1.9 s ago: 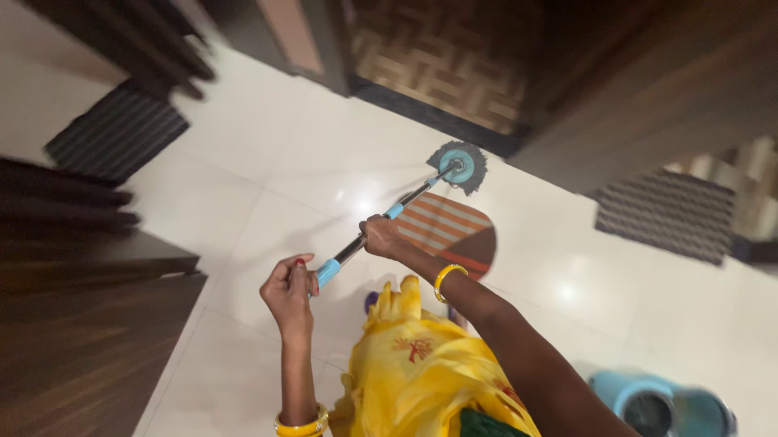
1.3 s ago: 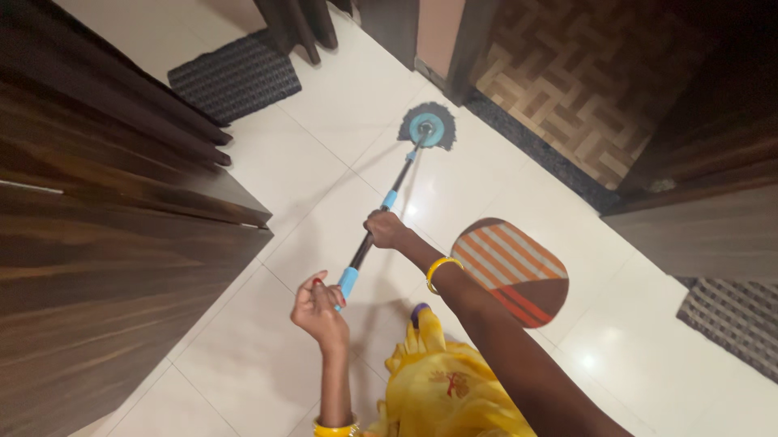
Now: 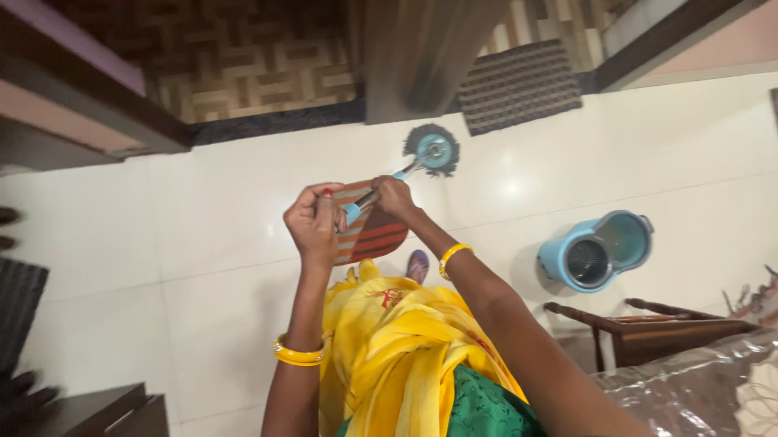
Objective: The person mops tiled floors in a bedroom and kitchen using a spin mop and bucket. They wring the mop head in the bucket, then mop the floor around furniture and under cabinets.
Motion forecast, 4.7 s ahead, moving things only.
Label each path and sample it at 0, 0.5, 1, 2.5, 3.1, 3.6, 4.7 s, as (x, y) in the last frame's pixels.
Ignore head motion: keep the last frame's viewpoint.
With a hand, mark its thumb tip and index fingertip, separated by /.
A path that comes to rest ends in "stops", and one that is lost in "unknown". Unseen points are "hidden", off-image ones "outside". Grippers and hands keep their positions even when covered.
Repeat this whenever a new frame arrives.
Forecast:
spin mop with steel handle and blue head: (405, 172) (465, 144) (501, 121) (776, 144) outside outside outside
left hand: (327, 193)/(340, 191) (474, 144)/(470, 125) (512, 110)/(526, 103) outside outside outside outside
right hand: (375, 198)/(375, 190) (423, 166)/(427, 153) (454, 132)/(458, 135) (709, 154)/(718, 165) (741, 139)/(739, 146) (773, 114)/(773, 121) outside

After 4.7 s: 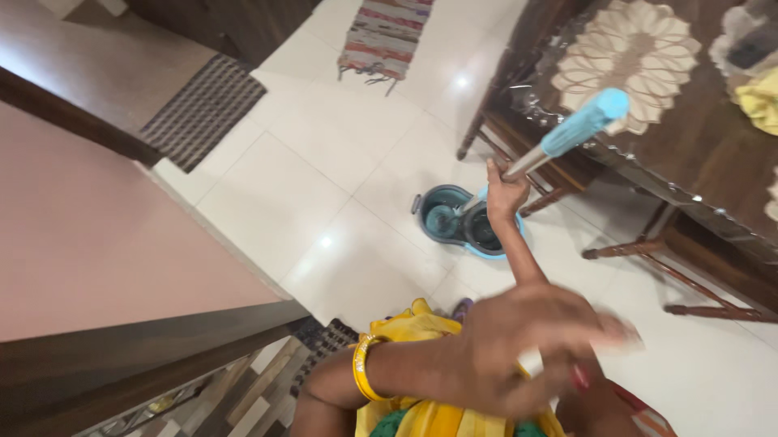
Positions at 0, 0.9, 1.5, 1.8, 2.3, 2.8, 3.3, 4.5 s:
spin mop with steel handle and blue head: (481, 195) (487, 153) (417, 138) (398, 179) (422, 186) (422, 188) (438, 193) (445, 196)
left hand: (558, 350)/(574, 313) (584, 265)/(580, 264) (417, 194)/(415, 181) (430, 197)/(428, 190) (432, 193)/(436, 186) (434, 196)/(436, 196) (442, 178)/(443, 186) (449, 183)/(448, 188)
right hand: (486, 165)/(490, 171) (470, 148)/(481, 149) (408, 137)/(417, 138) (404, 174)/(411, 174) (419, 185)/(426, 174) (432, 194)/(434, 187) (437, 214)/(446, 203) (446, 211)/(448, 207)

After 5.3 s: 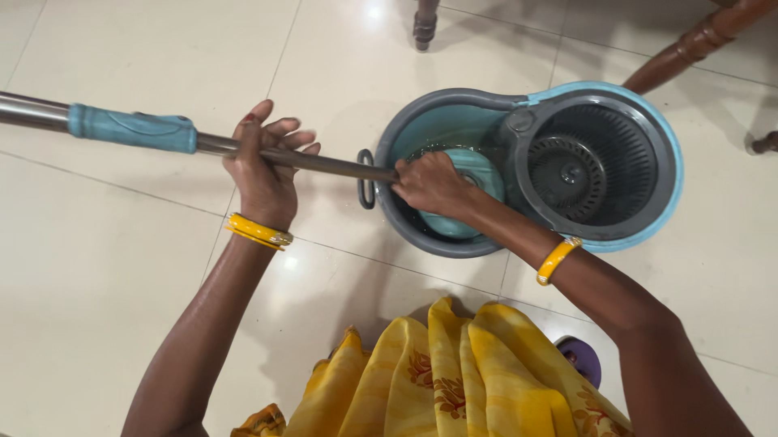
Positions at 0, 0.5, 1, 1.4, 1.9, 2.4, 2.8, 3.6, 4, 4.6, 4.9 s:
spin mop with steel handle and blue head: (334, 166) (323, 173) (329, 178) (338, 184) (359, 186) (405, 206) (410, 221) (413, 232) (417, 230) stops
left hand: (256, 118)/(268, 106) (262, 149)/(268, 144) (244, 155)/(264, 164) (264, 176)/(278, 188) (311, 188)/(296, 210) (426, 130)/(420, 149) (438, 137)/(450, 166) (478, 167)/(471, 168) (470, 161)/(460, 163) (476, 156)/(466, 155) (477, 163)/(471, 159)
right hand: (397, 186)/(411, 183) (402, 188)/(404, 184) (373, 190)/(369, 185) (440, 137)/(461, 143) (446, 127)/(473, 152) (493, 132)/(491, 148) (497, 156)/(490, 161) (472, 131)/(470, 144) (464, 127)/(472, 147) (471, 120)/(477, 144) (478, 124)/(478, 134)

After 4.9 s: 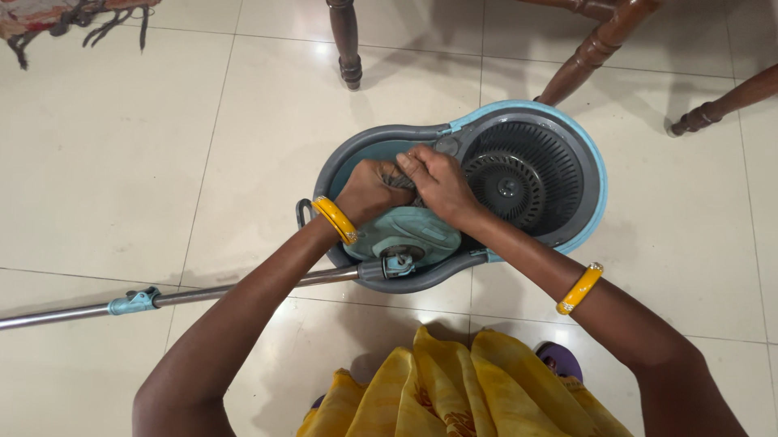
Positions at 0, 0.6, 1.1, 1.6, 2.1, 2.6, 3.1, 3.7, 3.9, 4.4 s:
spin mop with steel handle and blue head: (367, 271) (368, 274) (370, 272) (403, 249) (382, 266) (379, 267) (376, 268) (363, 247) (355, 240) (351, 247)
left hand: (411, 196)/(405, 192) (411, 199)/(399, 201) (417, 197)/(404, 181) (429, 193)/(404, 186) (389, 177)/(394, 176) (405, 188)/(394, 169) (416, 210)/(377, 158) (376, 191)/(375, 171) (352, 175)/(353, 160) (347, 170)/(348, 163)
right hand: (401, 161)/(406, 168) (400, 160)/(413, 181) (415, 142)/(415, 164) (331, 148)/(320, 137) (462, 182)/(449, 182) (415, 136)/(395, 161) (396, 157)/(387, 152) (453, 138)/(436, 143) (452, 161)/(431, 166) (409, 158)/(384, 176)

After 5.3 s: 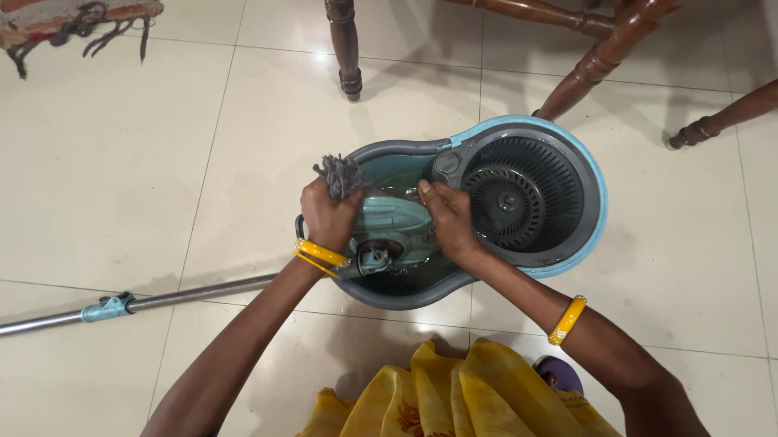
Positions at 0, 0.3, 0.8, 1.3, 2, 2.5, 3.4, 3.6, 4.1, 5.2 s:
spin mop with steel handle and blue head: (367, 259) (366, 270) (366, 270) (361, 269) (368, 266) (348, 227) (359, 258) (362, 261) (366, 280) (362, 281)
left hand: (362, 187)/(356, 181) (379, 196)/(377, 192) (384, 197)/(376, 189) (380, 189)/(372, 177) (395, 196)/(390, 181) (347, 147)/(349, 141) (374, 171)/(377, 161) (392, 173)/(395, 165) (393, 192)/(396, 173) (392, 195)/(392, 186)
right hand: (424, 186)/(426, 211) (416, 212)/(406, 213) (421, 191)/(407, 221) (419, 204)/(408, 224) (410, 203)/(400, 210) (439, 189)/(414, 196) (428, 204)/(399, 212) (416, 211)/(390, 221) (408, 239)/(383, 251) (387, 217)/(367, 241)

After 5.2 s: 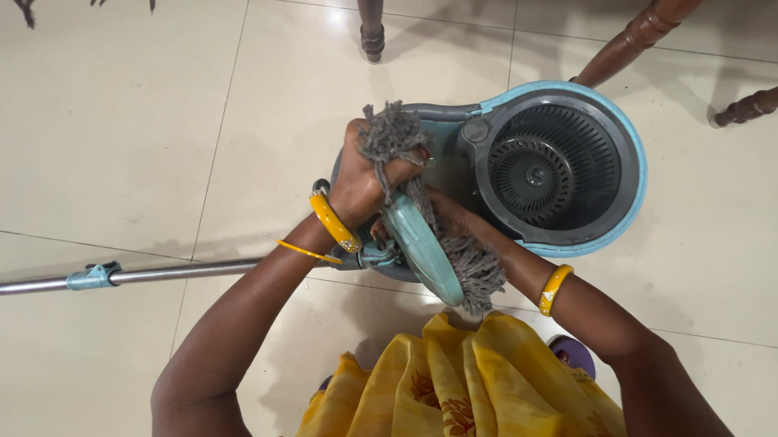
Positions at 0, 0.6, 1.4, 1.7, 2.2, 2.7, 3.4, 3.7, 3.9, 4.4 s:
spin mop with steel handle and blue head: (379, 252) (383, 268) (391, 266) (395, 279) (399, 287) (395, 273) (406, 293) (401, 274) (398, 259) (389, 241)
left hand: (419, 163)/(418, 154) (437, 186)/(436, 174) (432, 201)/(429, 181) (449, 230)/(454, 198) (454, 260)/(459, 214) (450, 219)/(451, 175) (467, 256)/(480, 204) (454, 213)/(457, 171) (433, 182)/(431, 162) (392, 104)/(401, 103)
right hand: (406, 188)/(384, 212) (427, 207)/(414, 206) (437, 223)/(412, 244) (433, 242)/(425, 258) (358, 180)/(372, 204) (402, 202)/(405, 233) (385, 188)/(379, 212) (419, 195)/(408, 214) (450, 204)/(431, 221) (452, 225)/(446, 204)

